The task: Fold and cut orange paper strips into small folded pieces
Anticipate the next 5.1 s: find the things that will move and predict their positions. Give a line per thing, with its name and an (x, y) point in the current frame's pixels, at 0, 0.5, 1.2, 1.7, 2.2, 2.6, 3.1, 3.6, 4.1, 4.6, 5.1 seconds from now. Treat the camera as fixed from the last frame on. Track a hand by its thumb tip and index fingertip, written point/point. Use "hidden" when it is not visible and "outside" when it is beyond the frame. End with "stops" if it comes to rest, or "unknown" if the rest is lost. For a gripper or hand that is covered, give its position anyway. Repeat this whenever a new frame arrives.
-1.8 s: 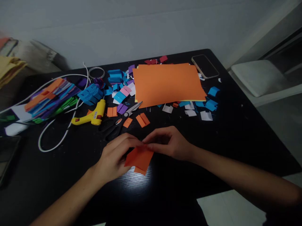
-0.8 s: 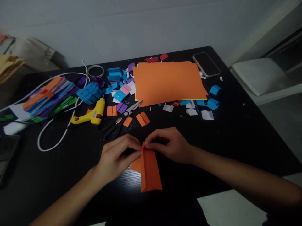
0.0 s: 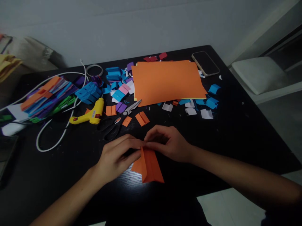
left hand: (142, 151)/(145, 148) (140, 148)/(140, 144) (143, 155)/(145, 150) (143, 154)/(140, 148) (142, 154)/(141, 149) (142, 154)/(142, 150) (142, 152)/(142, 148) (142, 152)/(141, 146) (142, 151)/(141, 146) (143, 152)/(144, 147) (144, 154)/(145, 149)
right hand: (144, 147)/(144, 142) (145, 149)/(142, 142) (146, 148)/(144, 145) (146, 154)/(142, 147) (146, 154)/(141, 148) (145, 154)/(144, 142) (145, 154)/(144, 148) (145, 150)/(144, 150) (144, 150)/(143, 148) (144, 151)/(142, 149) (145, 155)/(146, 153)

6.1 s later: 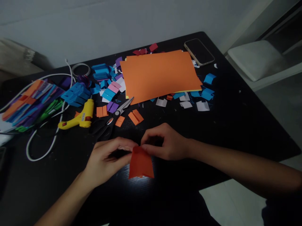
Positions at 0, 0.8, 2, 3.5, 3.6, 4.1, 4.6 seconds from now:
creased orange paper strip: (141, 163) (138, 164) (149, 163) (140, 165) (140, 166) (141, 167) (138, 167)
left hand: (137, 154)/(137, 149) (132, 148)/(137, 141) (139, 143)/(137, 153) (142, 155)/(143, 155) (141, 154)/(142, 155) (138, 150)/(140, 154) (138, 149)/(139, 150)
right hand: (143, 148)/(141, 150) (141, 143)/(143, 143) (140, 144)/(134, 142) (141, 149)/(140, 149) (141, 149)/(139, 148) (141, 149)/(139, 149) (140, 148)/(138, 146)

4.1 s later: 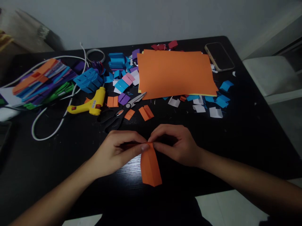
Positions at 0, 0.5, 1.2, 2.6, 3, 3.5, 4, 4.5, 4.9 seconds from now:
creased orange paper strip: (150, 163) (147, 162) (150, 163) (151, 161) (150, 163) (150, 161) (152, 165) (150, 166) (145, 153)
left hand: (148, 146)/(148, 150) (147, 144)/(148, 146) (146, 144)/(147, 146) (144, 142)/(147, 144) (144, 143)/(147, 145) (144, 141)/(147, 143) (144, 143)/(145, 147) (143, 141)/(145, 146) (143, 135)/(144, 140)
right hand: (151, 145)/(149, 144) (151, 144)/(149, 142) (149, 144)/(148, 143) (150, 145)/(149, 142) (149, 142)/(150, 143) (150, 140)/(150, 142) (149, 143)/(149, 146) (150, 141)/(151, 143) (153, 136)/(152, 136)

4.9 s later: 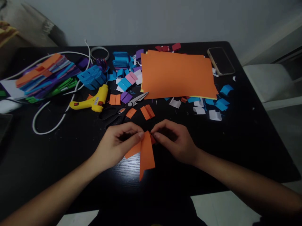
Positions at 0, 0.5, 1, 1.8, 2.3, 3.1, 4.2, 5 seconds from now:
creased orange paper strip: (145, 151) (149, 142) (152, 152) (151, 156) (154, 159) (155, 157) (144, 166) (145, 166)
left hand: (144, 133)/(144, 138) (143, 134)/(149, 125) (141, 144)/(144, 140) (138, 145)/(141, 146) (138, 147)/(146, 149) (144, 138)/(143, 152) (144, 144)/(145, 143) (142, 145)/(148, 145)
right hand: (154, 135)/(152, 135) (152, 135)/(153, 132) (153, 138)/(149, 137) (158, 143)/(147, 145) (153, 153)/(150, 156) (157, 155)/(159, 161) (158, 152)/(151, 156) (151, 143)/(147, 139)

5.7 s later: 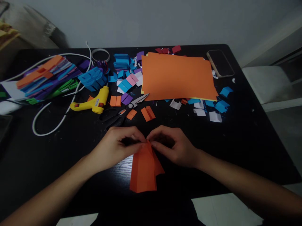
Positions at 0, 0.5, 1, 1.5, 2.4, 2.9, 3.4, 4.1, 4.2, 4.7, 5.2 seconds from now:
creased orange paper strip: (145, 166) (145, 169) (144, 170) (143, 171) (146, 168) (147, 175) (149, 171) (157, 166) (156, 167) (155, 167) (149, 171)
left hand: (144, 143)/(145, 145) (144, 144)/(144, 145) (144, 151)/(144, 147) (143, 147)/(144, 147) (143, 144)/(143, 144) (144, 155)/(145, 150) (147, 161)/(144, 155) (145, 146)/(149, 147) stops
right hand: (151, 145)/(147, 140) (154, 148)/(147, 145) (151, 154)/(146, 151) (150, 154)/(145, 148) (151, 151)/(144, 149) (151, 162)/(147, 159) (153, 166)/(151, 167) (154, 151)/(148, 154) (153, 151)/(147, 154) (153, 147)/(147, 150) (151, 150)/(144, 150)

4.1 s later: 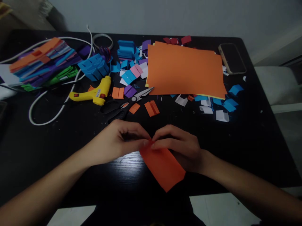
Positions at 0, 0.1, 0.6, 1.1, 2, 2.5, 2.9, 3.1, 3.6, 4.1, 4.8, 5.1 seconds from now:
creased orange paper strip: (160, 163) (159, 165) (159, 164) (152, 168) (155, 159) (154, 158) (151, 158) (151, 161) (150, 160) (150, 163) stops
left hand: (149, 142)/(152, 143) (149, 142)/(152, 143) (147, 143)/(151, 143) (148, 141)/(151, 143) (149, 143)/(146, 141) (150, 145)/(145, 143) (146, 141)/(148, 142) (147, 144)/(149, 147) (147, 145)/(149, 149) (148, 150)/(148, 152) (149, 148)/(149, 153) (147, 148)/(149, 153)
right hand: (158, 147)/(151, 150) (156, 148)/(151, 150) (157, 144)/(150, 147) (154, 147)/(147, 146) (157, 143)/(149, 143) (155, 146)/(149, 144) (154, 147)/(150, 144) (154, 147)/(151, 144) (153, 148)/(149, 144) (153, 150)/(148, 146) (151, 150)/(148, 147) (151, 151)/(148, 147)

